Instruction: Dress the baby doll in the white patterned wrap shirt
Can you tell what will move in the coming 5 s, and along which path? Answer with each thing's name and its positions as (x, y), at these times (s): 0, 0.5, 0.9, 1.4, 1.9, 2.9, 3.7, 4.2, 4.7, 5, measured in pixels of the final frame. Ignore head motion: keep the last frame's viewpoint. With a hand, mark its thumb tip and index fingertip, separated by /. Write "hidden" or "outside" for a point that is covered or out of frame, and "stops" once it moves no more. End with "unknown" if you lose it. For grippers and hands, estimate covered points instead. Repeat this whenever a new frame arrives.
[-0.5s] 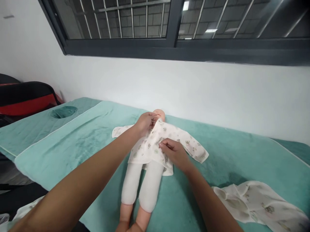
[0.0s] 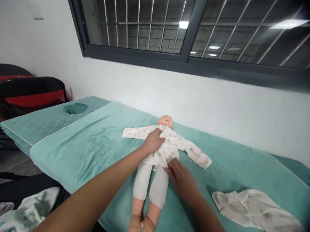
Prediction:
white patterned baby pants: (256, 209) (256, 209) (258, 222) (163, 215) outside outside outside outside outside outside
left hand: (164, 139)/(164, 134) (144, 150)/(144, 150) (145, 170)/(147, 162) (150, 203)/(154, 184) (156, 218)/(162, 218) outside (137, 202)/(134, 213) outside/(154, 217) (150, 204)/(156, 196) (155, 224)/(161, 208)
right hand: (167, 169)/(169, 173) (241, 221)/(241, 208) (255, 202)/(252, 202) (176, 210)/(170, 202) outside/(176, 230) outside outside outside outside outside

